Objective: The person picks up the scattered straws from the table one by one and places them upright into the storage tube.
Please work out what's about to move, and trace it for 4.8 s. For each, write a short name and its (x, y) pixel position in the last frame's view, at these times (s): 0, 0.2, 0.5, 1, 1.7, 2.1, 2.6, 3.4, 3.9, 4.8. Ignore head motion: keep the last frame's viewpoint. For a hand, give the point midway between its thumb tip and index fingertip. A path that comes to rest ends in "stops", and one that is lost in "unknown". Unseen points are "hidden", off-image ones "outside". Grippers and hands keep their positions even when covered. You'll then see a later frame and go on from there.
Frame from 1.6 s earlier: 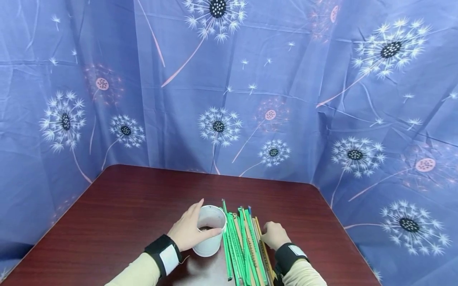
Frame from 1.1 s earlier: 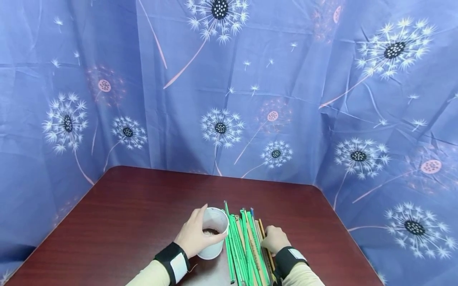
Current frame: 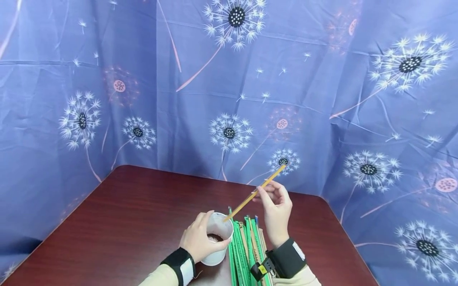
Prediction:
orange-yellow plastic straw: (255, 193) (250, 198) (243, 209) (238, 213) (233, 212) stops
brown paper-wrapped straw: hidden hidden hidden hidden (263, 255) (264, 255) (269, 232) (262, 197) (246, 210) (233, 218)
right hand: (264, 185) (257, 191) (252, 198) (243, 206) (263, 232) (263, 241) (267, 210) (276, 181) (261, 193) (248, 202)

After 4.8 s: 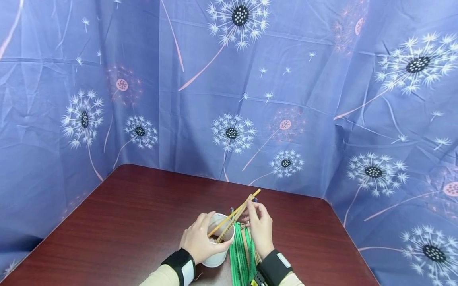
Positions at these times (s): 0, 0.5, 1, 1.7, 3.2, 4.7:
blue straw: (264, 239) (264, 239) (275, 242) (287, 203) (244, 211) (237, 209)
right hand: (250, 203) (267, 227) (273, 250) (275, 213) (235, 223) (261, 243)

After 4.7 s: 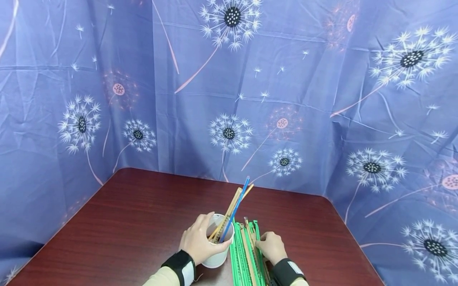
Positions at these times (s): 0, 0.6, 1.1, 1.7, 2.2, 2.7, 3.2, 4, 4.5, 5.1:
green paper-wrapped straw: (259, 253) (258, 231) (260, 201) (240, 215) (235, 216) stops
brown paper-wrapped straw: hidden (262, 259) (262, 259) hidden hidden hidden (263, 256) (261, 210) (258, 199) (239, 216)
right hand: (261, 243) (264, 213) (270, 190) (244, 210) (242, 211) unknown

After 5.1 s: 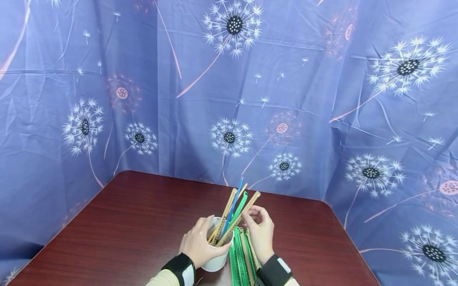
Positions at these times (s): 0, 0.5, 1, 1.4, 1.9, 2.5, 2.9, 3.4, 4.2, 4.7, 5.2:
green paper-wrapped straw: (258, 256) (258, 256) (258, 256) (259, 255) (260, 254) (267, 224) (266, 203) (252, 209) (237, 219) stops
right hand: (248, 209) (242, 214) (261, 227) (260, 244) (260, 246) (271, 206) (274, 190) (262, 197) (239, 217) (251, 219) (258, 244)

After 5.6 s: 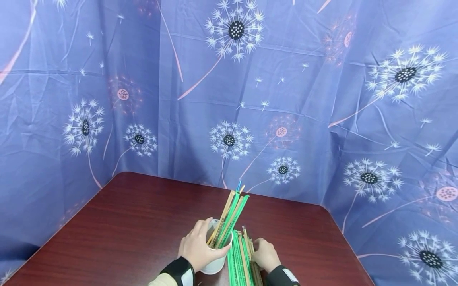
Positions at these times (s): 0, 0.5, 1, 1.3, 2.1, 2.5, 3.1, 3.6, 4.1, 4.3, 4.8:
brown paper-wrapped straw: (255, 262) (257, 254) (252, 236) (254, 216) (256, 209) (243, 221) (234, 224) stops
green paper-wrapped straw: hidden hidden (254, 256) (254, 256) (254, 256) (254, 256) (254, 256) (254, 256) (255, 258) (258, 255) (262, 214)
right hand: (257, 251) (258, 239) (258, 210) (266, 199) (270, 197) (254, 207) (240, 219) (257, 248) (258, 253) (260, 243) (269, 205)

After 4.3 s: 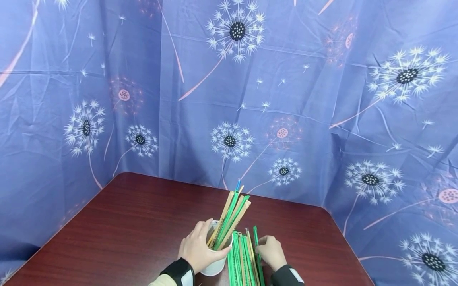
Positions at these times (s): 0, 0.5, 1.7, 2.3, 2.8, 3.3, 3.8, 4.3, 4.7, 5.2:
green paper-wrapped straw: (258, 257) (263, 216) (234, 227) stops
yellow straw in clear wrapper: (253, 259) (253, 259) (253, 259) (253, 259) (254, 259) (255, 255) (254, 235) (262, 213) (266, 206) (269, 202)
right hand: (261, 245) (269, 206) (238, 226) (256, 237) (257, 256) (257, 248) (258, 220) (271, 202) (275, 198) (277, 195)

